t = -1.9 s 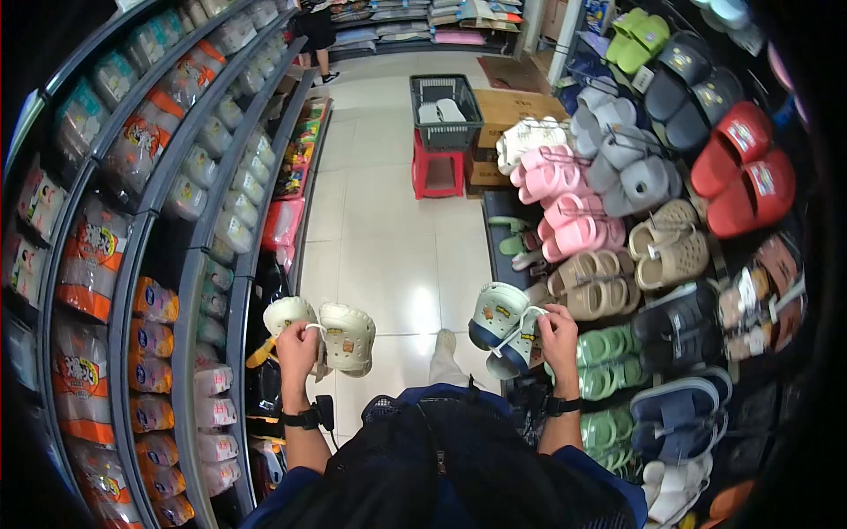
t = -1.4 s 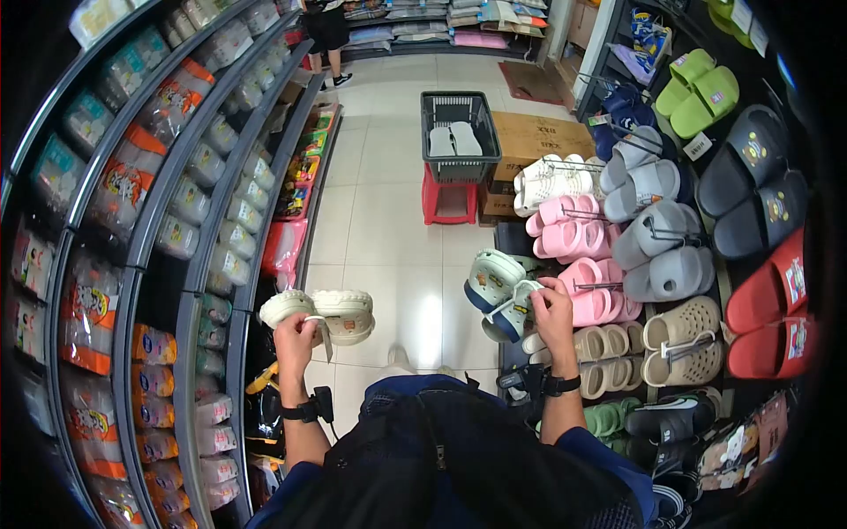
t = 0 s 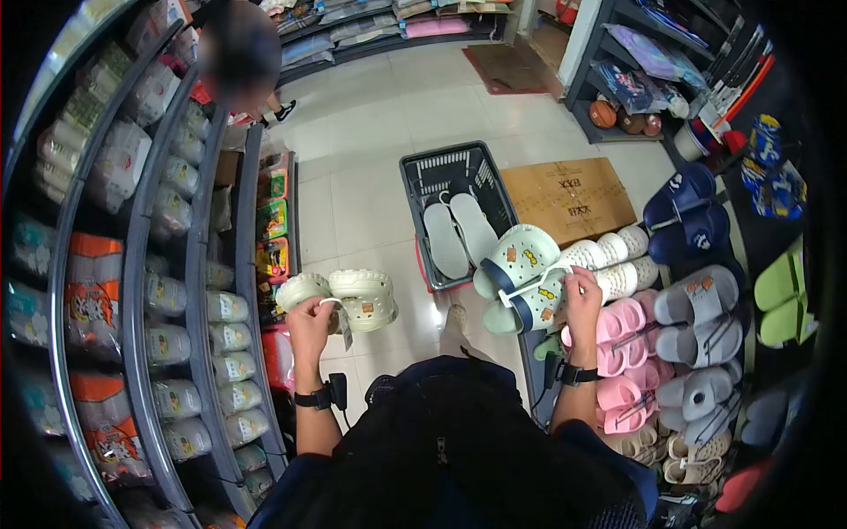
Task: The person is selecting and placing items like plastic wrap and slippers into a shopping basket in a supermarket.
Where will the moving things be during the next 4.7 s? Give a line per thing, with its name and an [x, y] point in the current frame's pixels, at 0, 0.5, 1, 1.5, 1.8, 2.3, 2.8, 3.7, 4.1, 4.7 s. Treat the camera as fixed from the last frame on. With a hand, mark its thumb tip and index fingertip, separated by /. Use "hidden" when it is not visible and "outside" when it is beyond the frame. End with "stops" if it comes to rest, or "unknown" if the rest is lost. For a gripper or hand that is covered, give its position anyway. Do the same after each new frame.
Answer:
pair of cream clogs with charms: [341, 299] [369, 196] [430, 151] [431, 152] [431, 153] [428, 152] [428, 154] [432, 142] [432, 145] [426, 147]
pair of mint and navy clogs: [521, 278] [523, 211] [510, 202] [493, 192] [480, 171] [451, 191] [444, 213] [437, 205] stops
left hand: [329, 300]/[328, 301] [360, 191]/[358, 194] [424, 139]/[419, 144] [429, 142]/[422, 151] [430, 145]/[425, 154] [427, 148]/[420, 156] [423, 150]/[418, 159] [423, 130]/[419, 130] [433, 133]/[430, 120] [398, 154]/[393, 139]
right hand: [570, 273]/[564, 274] [558, 216]/[553, 219] [538, 220]/[533, 226] [524, 221]/[520, 227] [511, 192]/[507, 199] [474, 211]/[468, 216] [457, 237]/[454, 245] [454, 223]/[473, 232] [446, 230]/[473, 235] [474, 260]/[479, 261]

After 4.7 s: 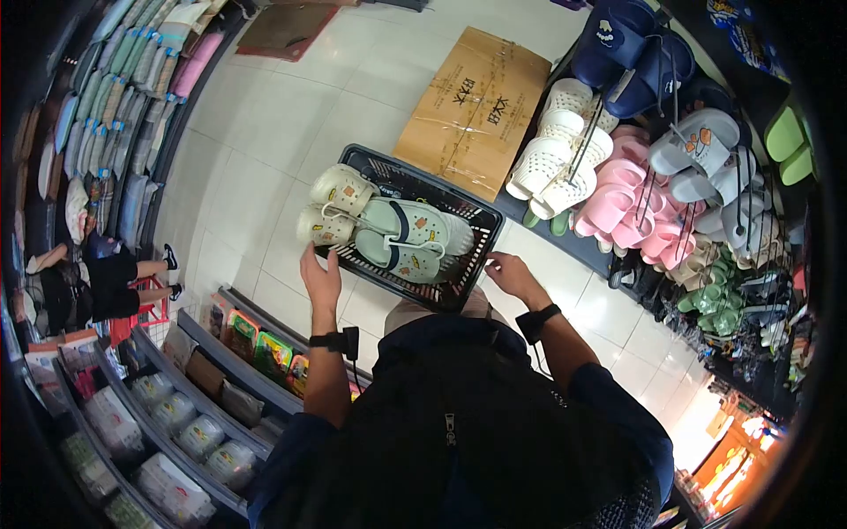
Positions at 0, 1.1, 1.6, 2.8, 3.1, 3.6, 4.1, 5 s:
left hand: [333, 252]/[311, 241] [400, 347]/[390, 328] [448, 353]/[444, 329] [626, 411]/[632, 397] [644, 410]/[647, 399] [672, 410]/[675, 400] [682, 426]/[686, 416] [715, 401]/[716, 395]
right hand: [488, 267]/[489, 256] [529, 360]/[534, 343] [551, 396]/[560, 380] [594, 466]/[596, 463] [613, 466]/[613, 465] [636, 460]/[636, 460] [651, 470]/[652, 469] [690, 441]/[691, 440]

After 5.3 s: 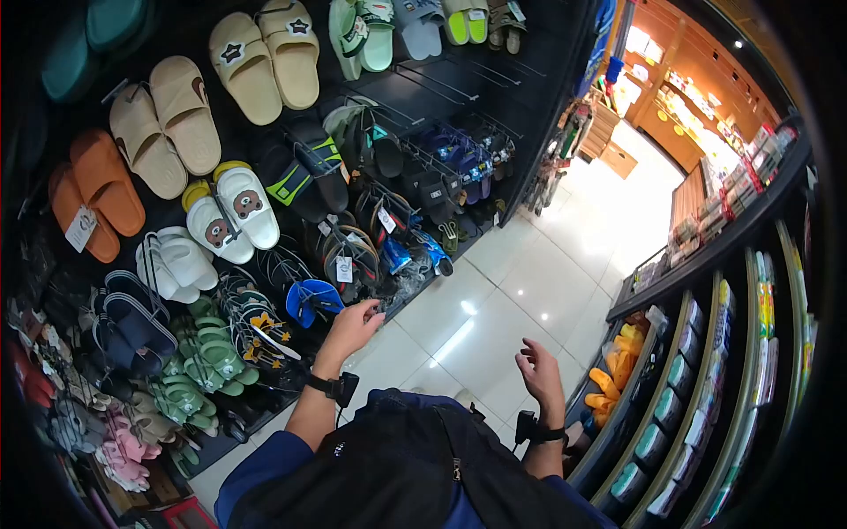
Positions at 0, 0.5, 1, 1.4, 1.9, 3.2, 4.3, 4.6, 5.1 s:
pair of black flip-flops with teal logos: [375, 145] [375, 145] [375, 145] [375, 145] [375, 145] [409, 169] [421, 208] [424, 206] [430, 207]
left hand: [378, 318]/[372, 303] [391, 285]/[380, 276] [401, 279]/[385, 272] [384, 296]/[369, 291] [391, 285]/[375, 281] [399, 167]/[383, 169] [406, 205]/[392, 194] [409, 201]/[398, 186] [424, 184]/[413, 186]
right hand: [517, 354]/[525, 337] [525, 274]/[525, 259] [524, 233]/[520, 221] [486, 214]/[482, 202] [429, 146]/[426, 127] [438, 123]/[431, 125] [436, 161]/[424, 163] stops

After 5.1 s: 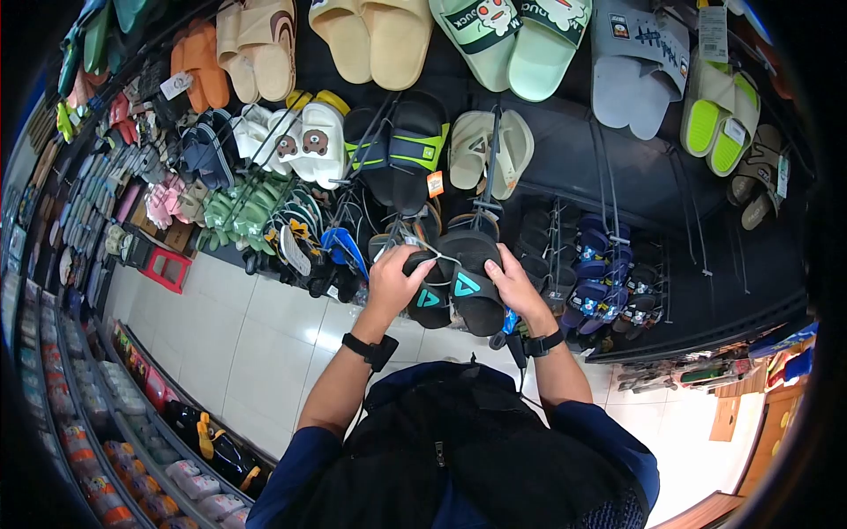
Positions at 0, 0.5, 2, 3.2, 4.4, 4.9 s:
pair of black flip-flops with teal logos: [454, 284] [411, 291] [363, 323] [228, 371] [145, 342] [118, 318]
pair of beige flip-flops with black logos: [491, 152] [491, 152] [507, 242] [255, 313] [152, 261] [125, 250]
left hand: [430, 262]/[419, 251] [377, 261]/[369, 263] [320, 302]/[318, 307] [191, 370]/[194, 374] [128, 354]/[133, 360] [104, 323]/[107, 329]
right hand: [484, 258]/[481, 242] [507, 201]/[518, 182] [542, 231]/[536, 217] [247, 296]/[253, 287] [141, 250]/[143, 245] [117, 239]/[119, 233]

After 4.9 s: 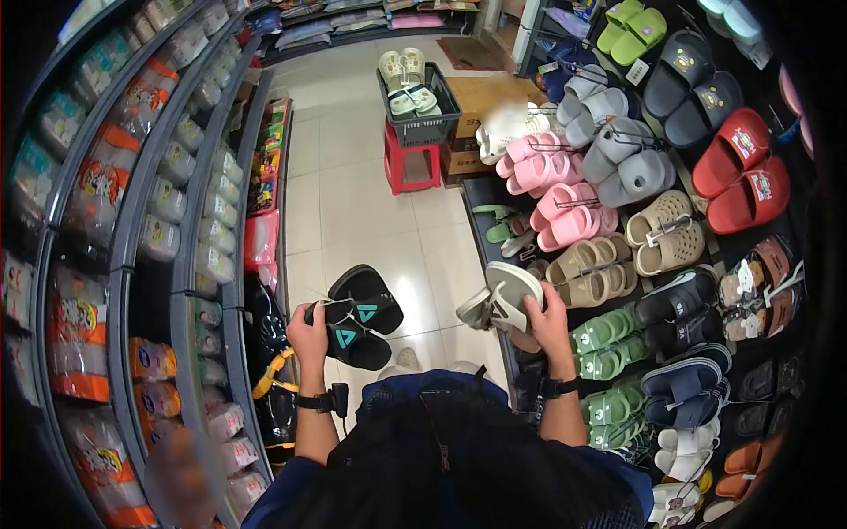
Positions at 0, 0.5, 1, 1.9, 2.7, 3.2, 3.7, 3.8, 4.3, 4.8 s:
pair of black flip-flops with teal logos: [357, 317] [365, 163] [383, 75] [357, 9] [399, 2] outside outside outside outside outside
pair of beige flip-flops with black logos: [503, 298] [485, 196] [475, 120] [448, 57] [467, 48] [470, 48] [469, 48] [468, 48] [464, 45] [427, 44]
left hand: [321, 300]/[314, 303] [319, 216]/[312, 223] [328, 136]/[323, 143] [335, 58]/[333, 66] [389, 89]/[394, 91] [408, 91]/[407, 91] [409, 86]/[412, 87] [408, 84]/[412, 85] [419, 84]/[420, 90] [401, 60]/[401, 60]
right hand: [529, 294]/[534, 281] [505, 193]/[508, 185] [492, 122]/[495, 119] [465, 58]/[471, 59] [483, 48]/[485, 49] [484, 47]/[486, 49] [483, 48]/[485, 49] [482, 48]/[484, 49] [476, 45]/[478, 46] [438, 33]/[436, 36]

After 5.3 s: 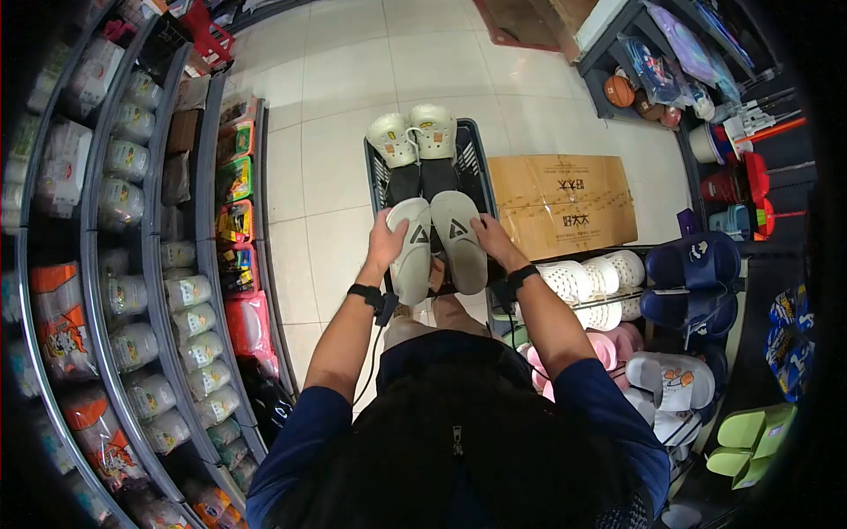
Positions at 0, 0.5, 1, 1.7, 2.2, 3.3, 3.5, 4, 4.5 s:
pair of beige flip-flops with black logos: [435, 243] [442, 241] [447, 256] [436, 270] stops
left hand: [402, 219]/[394, 213] [422, 207]/[412, 192] [449, 277]/[456, 258] [403, 284]/[404, 265] [389, 255]/[386, 257] [387, 243]/[376, 232] stops
right hand: [469, 220]/[472, 215] [470, 256]/[465, 255] [474, 274]/[477, 283] [466, 256]/[475, 251] [472, 246]/[481, 240] [455, 221]/[452, 217] [455, 221]/[452, 217] [452, 217]/[450, 216] [465, 215]/[468, 206]

